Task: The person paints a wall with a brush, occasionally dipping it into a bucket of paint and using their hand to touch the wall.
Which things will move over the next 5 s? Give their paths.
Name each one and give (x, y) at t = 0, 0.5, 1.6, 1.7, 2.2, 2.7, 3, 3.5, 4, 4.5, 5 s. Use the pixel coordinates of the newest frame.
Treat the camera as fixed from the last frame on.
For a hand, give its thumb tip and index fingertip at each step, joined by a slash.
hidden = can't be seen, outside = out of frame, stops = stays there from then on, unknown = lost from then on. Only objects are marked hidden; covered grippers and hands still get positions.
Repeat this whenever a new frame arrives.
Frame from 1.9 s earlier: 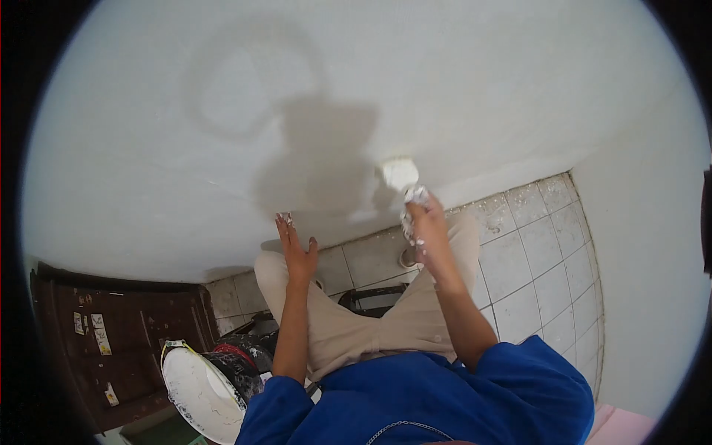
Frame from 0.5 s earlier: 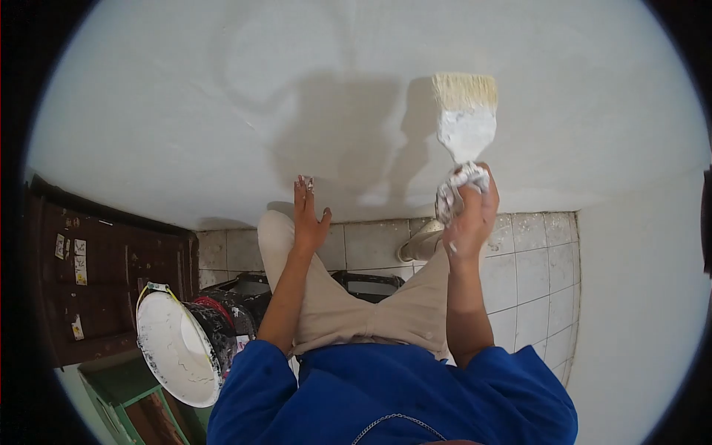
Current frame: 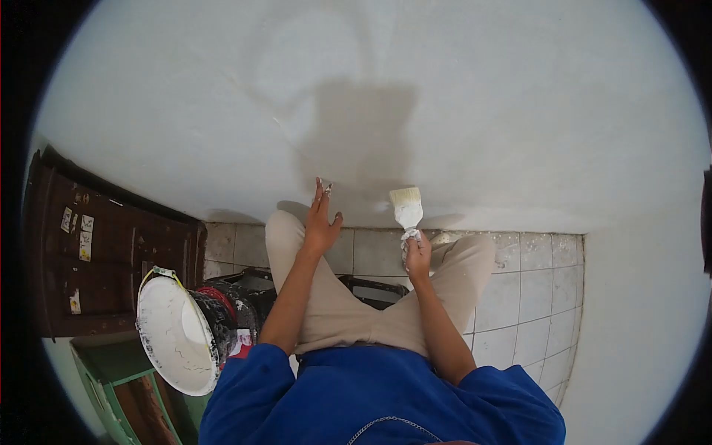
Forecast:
white paint-covered paintbrush: (408, 214) (376, 228) (194, 334) (203, 331) (190, 336) (198, 318) (219, 274) (419, 115) (405, 134) (393, 161) (397, 113)
left hand: (337, 214)/(327, 185) (252, 282)/(223, 252) (191, 371)/(186, 370) (191, 371)/(185, 369) (191, 371)/(186, 370) (198, 369)/(191, 369) (197, 366)/(195, 364) (351, 215)/(347, 201) (344, 208)/(342, 200) (331, 135)/(320, 100) (341, 147)/(329, 105)
right hand: (409, 235)/(405, 238) (382, 247)/(381, 245) (187, 320)/(183, 315) (197, 319)/(194, 314) (192, 327)/(184, 319) (223, 318)/(215, 314) (248, 295)/(242, 289) (404, 153)/(400, 136) (401, 160)/(392, 155) (390, 186)/(382, 189) (393, 147)/(383, 150)

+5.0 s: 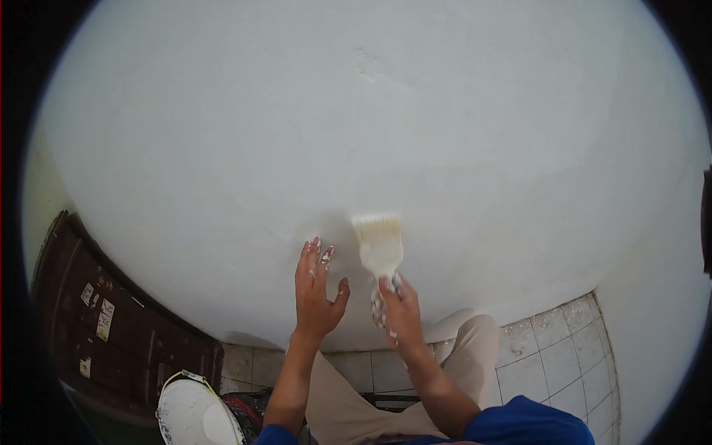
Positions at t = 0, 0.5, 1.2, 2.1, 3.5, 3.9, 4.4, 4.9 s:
white paint-covered paintbrush: (382, 253) (380, 251) (373, 306) (390, 256) (392, 267) (387, 302) (382, 340) (382, 290)
right hand: (381, 278)/(374, 282) (376, 277)/(370, 281) (373, 319)/(368, 323) (394, 284)/(383, 297) (391, 298)/(380, 301) (388, 320)/(381, 325) (381, 341)/(377, 346) (382, 316)/(375, 322)

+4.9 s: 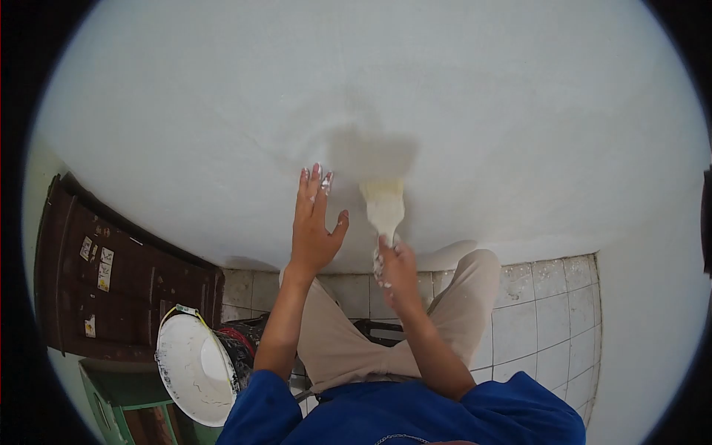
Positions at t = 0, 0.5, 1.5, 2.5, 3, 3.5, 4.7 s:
white paint-covered paintbrush: (385, 211) (398, 191) (379, 224) (381, 259) (387, 236) (381, 223) (385, 237)
left hand: (341, 213)/(329, 175) (341, 231)/(327, 194) (315, 230)/(297, 191) (293, 273)/(266, 237) (334, 224)/(316, 186) (336, 228)/(316, 189) (340, 231)/(322, 192)
right hand: (382, 242)/(374, 248) (398, 227)/(386, 228) (378, 259)/(371, 257) (389, 266)/(384, 279) (391, 258)/(388, 268) (384, 257)/(381, 271) (390, 256)/(385, 265)

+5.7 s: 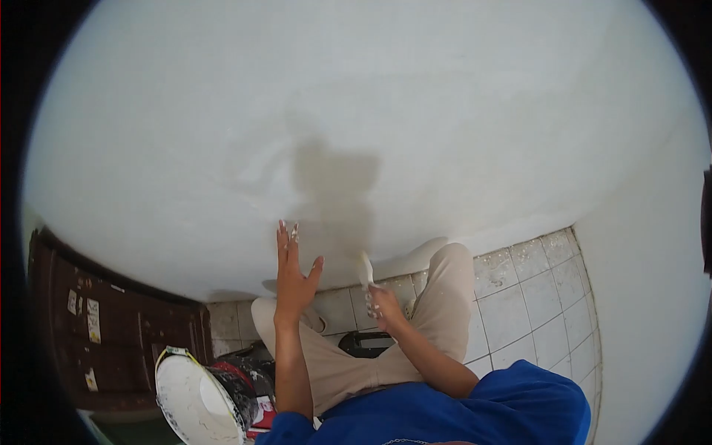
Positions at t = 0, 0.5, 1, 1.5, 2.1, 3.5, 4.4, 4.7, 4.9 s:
white paint-covered paintbrush: (366, 273) (369, 219) (410, 186) (394, 242) (391, 259) (394, 256) (345, 255) (341, 269) (351, 226)
left hand: (316, 259)/(294, 226) (333, 263)/(306, 228) (319, 259)/(287, 221) (322, 255)/(291, 220) (320, 257)/(294, 222) (349, 285)/(337, 269) (333, 286)/(325, 275) (335, 285)/(328, 274) (339, 287)/(332, 275)
right hand: (369, 278)/(365, 287) (379, 244)/(363, 254) (413, 232)/(393, 235) (397, 261)/(386, 267) (397, 273)/(386, 280) (402, 271)/(392, 282) (347, 273)/(344, 287) (343, 279)/(339, 288) (349, 263)/(341, 275)

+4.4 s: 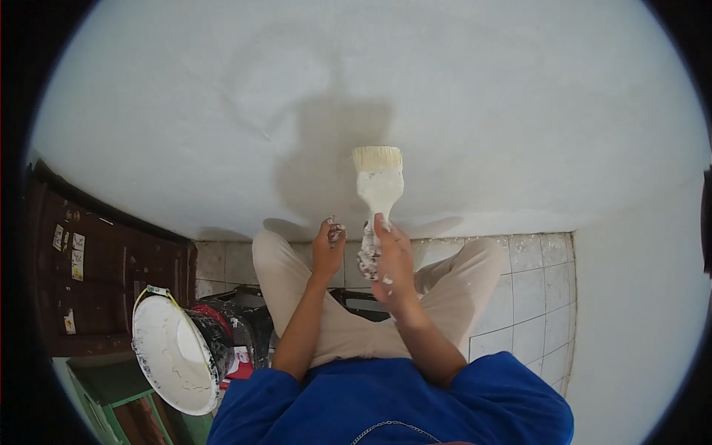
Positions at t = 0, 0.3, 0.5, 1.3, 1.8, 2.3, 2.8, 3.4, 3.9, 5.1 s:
white paint-covered paintbrush: (379, 189) (361, 211) (394, 158) (364, 207) (383, 187) (369, 187) (363, 184) (362, 194) (356, 186) (370, 194)
left hand: (344, 232)/(337, 218) (346, 231)/(340, 218) (350, 234)/(344, 221) stops
right hand: (378, 209)/(371, 225) (362, 222)/(355, 232) (385, 197)/(371, 210) (378, 237)/(372, 242) (386, 219)/(377, 230) (375, 221)/(370, 233) (370, 215)/(363, 226) (365, 223)/(358, 235) (364, 219)/(357, 234) (379, 217)/(371, 228)

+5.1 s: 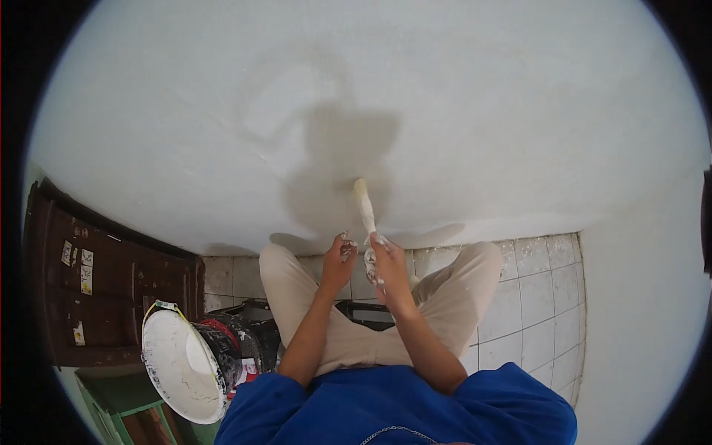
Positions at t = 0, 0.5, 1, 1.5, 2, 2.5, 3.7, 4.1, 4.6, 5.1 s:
white paint-covered paintbrush: (365, 208) (352, 194) (361, 214) (374, 227) (234, 250) (189, 367) (190, 353) (179, 336) (250, 242) (384, 198)
left hand: (354, 247)/(348, 233) (355, 249)/(349, 236) (352, 248)/(346, 235) (349, 254)/(342, 237) (205, 371)/(191, 363) (194, 395)/(188, 395) (191, 395)/(186, 395) (194, 394)/(188, 394) (247, 331)/(234, 322) (346, 240)/(341, 229)
right hand: (374, 230)/(367, 241) (362, 227)/(354, 240) (373, 234)/(366, 245) (387, 247)/(381, 257) (258, 270)/(261, 271) (185, 358)/(183, 347) (204, 350)/(201, 340) (197, 332)/(202, 336) (278, 262)/(269, 250) (390, 224)/(382, 226)

